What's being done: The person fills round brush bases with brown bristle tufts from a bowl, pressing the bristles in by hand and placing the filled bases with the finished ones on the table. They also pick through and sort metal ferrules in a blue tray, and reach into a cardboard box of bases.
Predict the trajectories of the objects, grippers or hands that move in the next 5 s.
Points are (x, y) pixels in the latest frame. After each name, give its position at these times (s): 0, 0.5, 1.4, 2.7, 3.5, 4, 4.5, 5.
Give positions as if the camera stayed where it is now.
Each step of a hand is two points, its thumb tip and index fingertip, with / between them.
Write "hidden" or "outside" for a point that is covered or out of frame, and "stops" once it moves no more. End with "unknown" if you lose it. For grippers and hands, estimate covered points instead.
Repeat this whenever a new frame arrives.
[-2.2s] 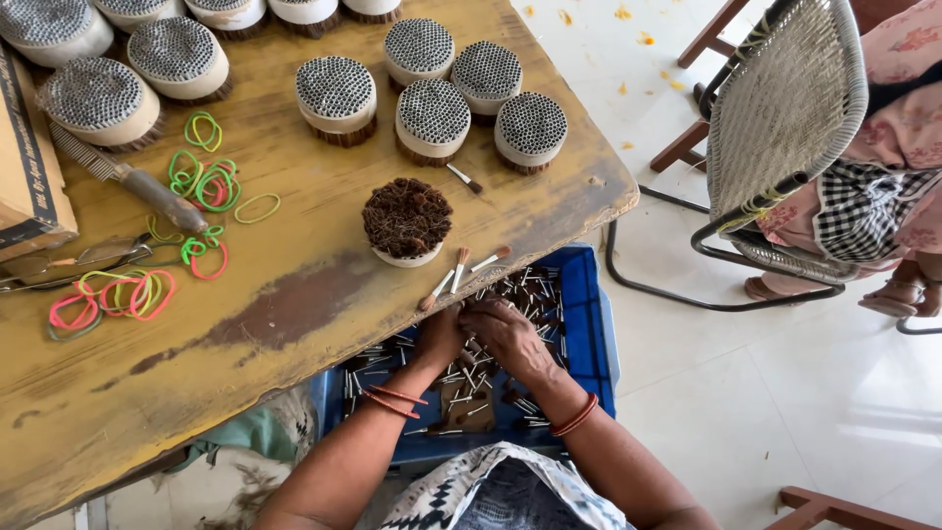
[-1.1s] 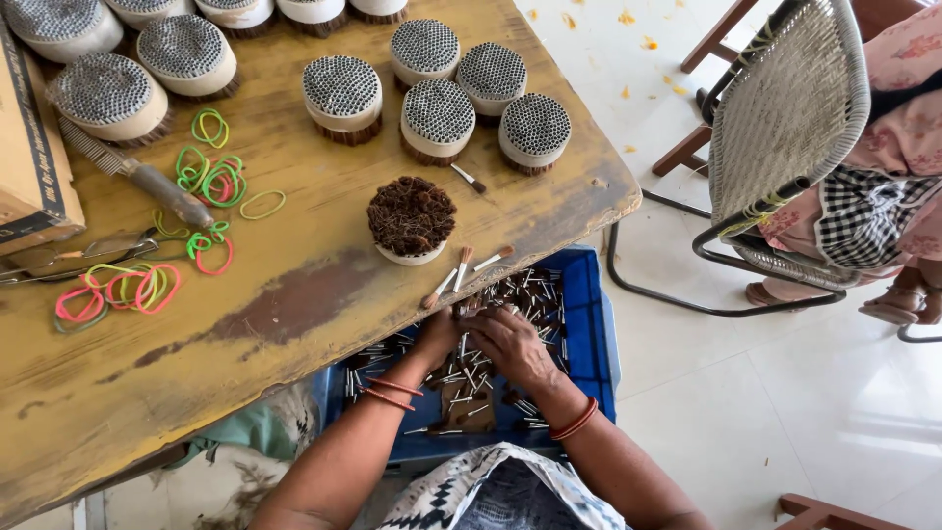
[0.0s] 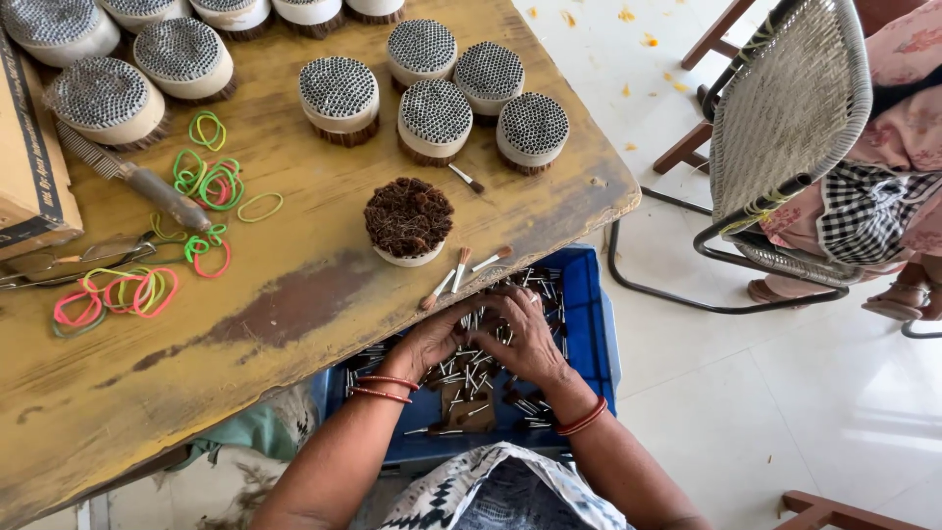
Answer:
handful of small brush tufts: hidden hidden (470, 311) (480, 319) (473, 312) (500, 315) (533, 312) (534, 206)
left hand: (476, 307)/(481, 294) (478, 321)/(481, 296) (491, 332)/(492, 310) (482, 302)/(489, 291) (494, 325)/(501, 315) (492, 318)/(497, 278) (543, 337)/(547, 272) (539, 221)/(519, 180)
right hand: (474, 337)/(483, 298) (473, 334)/(465, 312) (473, 347)/(470, 291) (491, 327)/(490, 311) (470, 348)/(472, 290) (483, 339)/(487, 303) (540, 316)/(534, 303) (543, 309)/(543, 302)

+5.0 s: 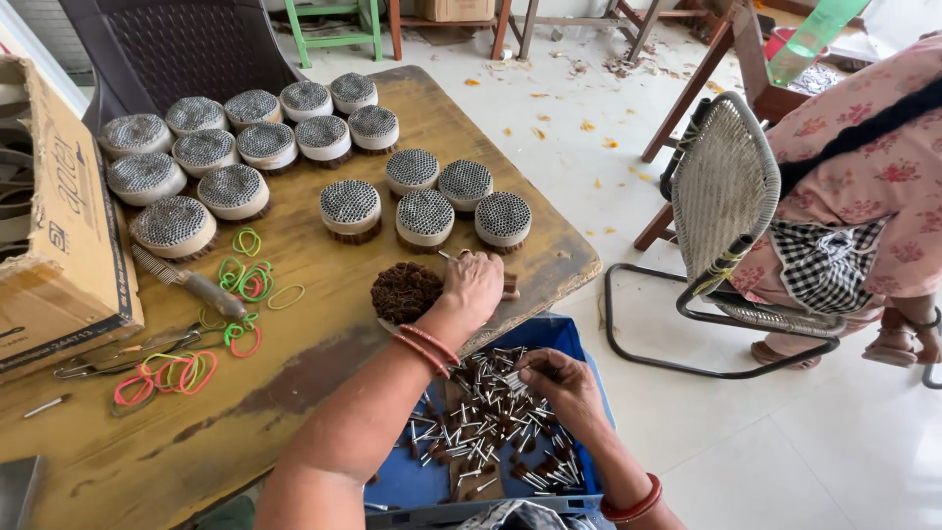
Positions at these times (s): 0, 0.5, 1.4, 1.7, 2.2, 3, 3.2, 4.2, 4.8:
handful of small brush tufts: (505, 284) (476, 276) (476, 276) (476, 276) (476, 276) (449, 260) (413, 281) hidden hidden
left hand: (510, 296)/(490, 264) (419, 346)/(399, 232) (419, 335)/(399, 232) (420, 324)/(384, 222) (414, 320)/(358, 221) (411, 302)/(388, 235) (414, 305)/(409, 261) (396, 293)/(401, 281) (427, 328)/(388, 227)
right hand: (521, 374)/(521, 368) (460, 365)/(458, 349) (428, 319)/(411, 312) (389, 346)/(383, 256) (465, 297)/(446, 247) (466, 275)/(465, 261) (439, 284)/(433, 269) (494, 287)/(467, 289) (481, 281)/(475, 285)

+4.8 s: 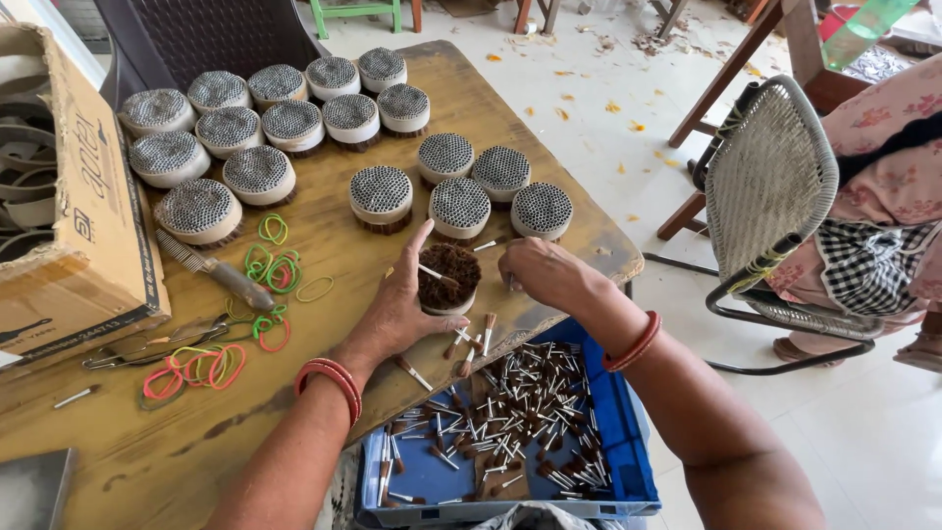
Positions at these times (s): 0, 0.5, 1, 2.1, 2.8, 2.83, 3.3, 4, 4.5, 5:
ring packed with brown bristle tufts: (447, 278) (443, 281) (447, 287) (432, 279) (431, 275) (431, 276) (422, 272) (423, 275) (412, 277) (432, 279)
left hand: (467, 327)/(426, 220) (461, 327)/(433, 223) (464, 334)/(434, 222) (460, 319)/(398, 208) (457, 312)/(395, 213) (457, 312)/(396, 214) (452, 310)/(382, 211) (450, 317)/(388, 207) (446, 306)/(382, 211) (452, 316)/(396, 213)
right hand: (520, 277)/(513, 280) (481, 308)/(459, 305) (477, 314)/(452, 304) (436, 303)/(428, 232) (485, 241)/(465, 223) (485, 240)/(462, 223) (481, 286)/(476, 256) (417, 323)/(414, 229) (406, 333)/(411, 237) (432, 304)/(433, 220)

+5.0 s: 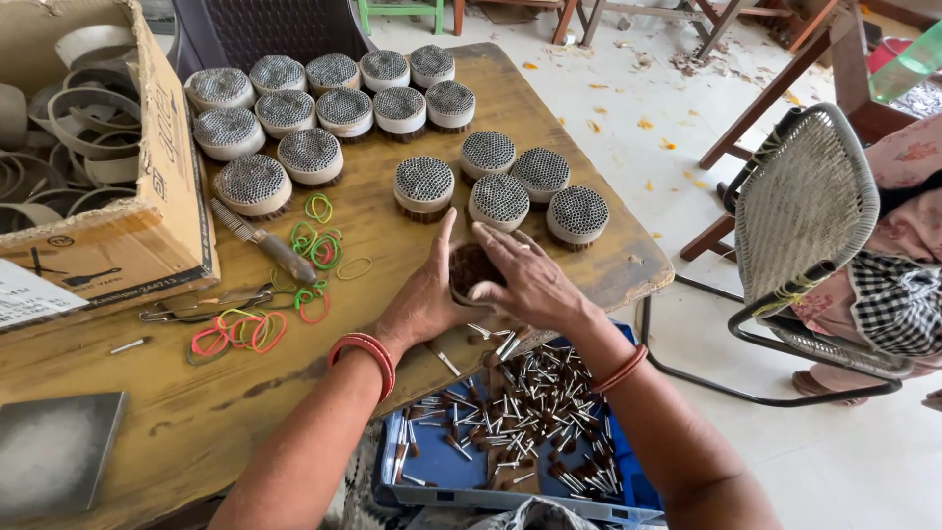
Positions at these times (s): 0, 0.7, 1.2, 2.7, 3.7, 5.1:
ring packed with brown bristle tufts: (474, 274) (472, 264) (464, 271) (431, 244) (470, 268) (468, 258)
left hand: (490, 311)/(444, 208) (472, 300)/(453, 232) (485, 299)/(460, 230) (431, 234)/(412, 231) (458, 313)/(470, 239) (487, 297)/(471, 224)
right hand: (474, 297)/(479, 218) (485, 305)/(476, 226) (489, 285)/(482, 239) (465, 275)/(468, 261) (502, 301)/(496, 262) (506, 299)/(497, 282)

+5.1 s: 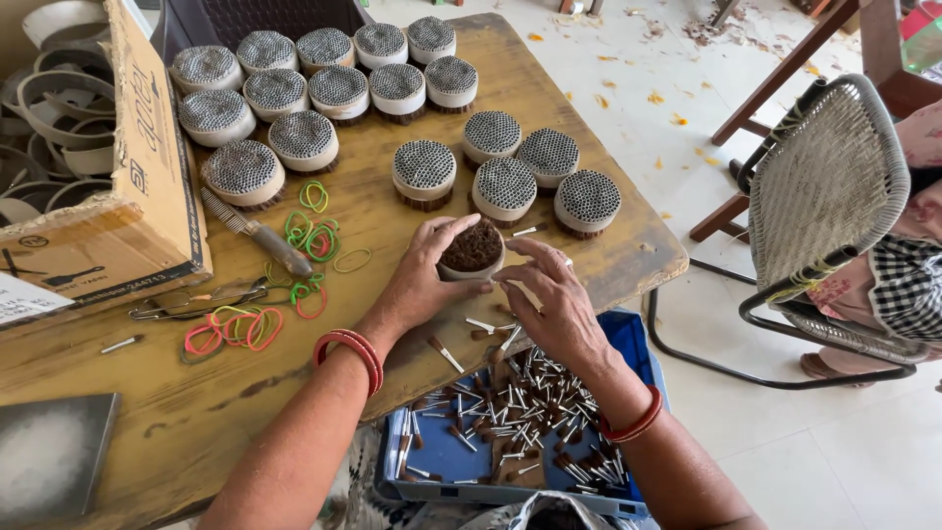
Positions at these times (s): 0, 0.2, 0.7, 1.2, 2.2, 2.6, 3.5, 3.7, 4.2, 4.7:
small brush tuft with metal ferrule: (528, 230) (528, 230) (528, 230) (527, 237) (525, 249) (537, 256) hidden hidden hidden hidden
left hand: (491, 292)/(474, 214) (491, 286)/(475, 216) (492, 287)/(469, 212) (485, 294)/(427, 190) (492, 287)/(442, 194) (491, 298)/(450, 195) stops
right hand: (511, 294)/(502, 276) (497, 309)/(496, 283) (516, 322)/(520, 305) (422, 266)/(428, 173) (535, 252)/(536, 240) (544, 264)/(544, 254) (493, 286)/(483, 273) (485, 285)/(476, 247) (533, 322)/(530, 310) (500, 277)/(494, 268)

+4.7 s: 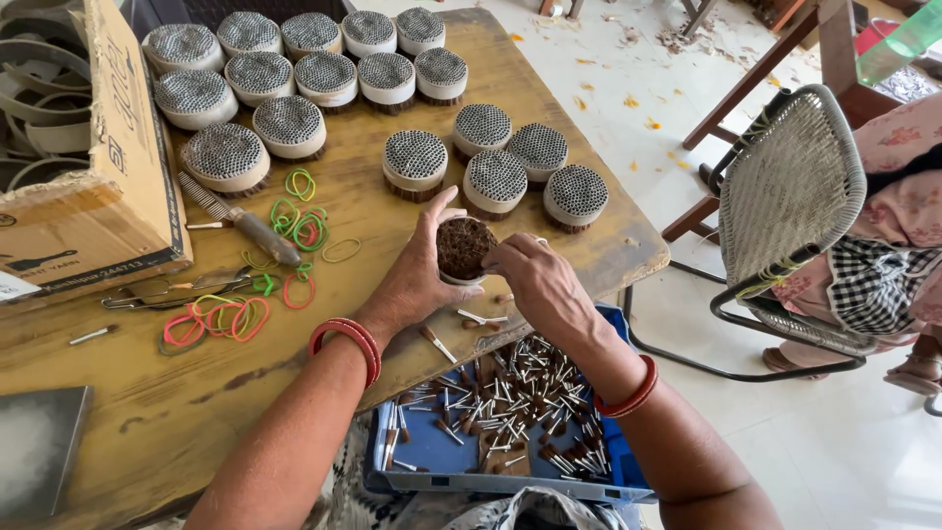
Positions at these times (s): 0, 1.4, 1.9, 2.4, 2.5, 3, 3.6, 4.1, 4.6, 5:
ring packed with brown bristle tufts: (465, 250) (469, 255) (469, 256) (458, 245) (457, 244) (463, 249) (454, 244) (445, 248) (455, 246) (456, 246)
small brush tuft with metal ferrule: (439, 344) (439, 344) (439, 344) (439, 344) (439, 344) (439, 344) (439, 344) (432, 338) (491, 266) hidden
left hand: (481, 295)/(451, 187) (488, 302)/(452, 189) (486, 301)/(453, 188) (483, 286)/(433, 182) (482, 287)/(434, 181) (484, 292)/(448, 182) (483, 282)/(440, 179) (454, 234)/(409, 179) (478, 290)/(449, 186) (474, 290)/(446, 182)
right hand: (494, 269)/(488, 260) (498, 273)/(496, 259) (494, 283)/(494, 272) (496, 303)/(494, 292) (505, 289)/(503, 280) (500, 276)/(486, 265) (460, 295)/(460, 227) (439, 348)/(442, 329) (486, 270)/(484, 250) (475, 276)/(470, 266)

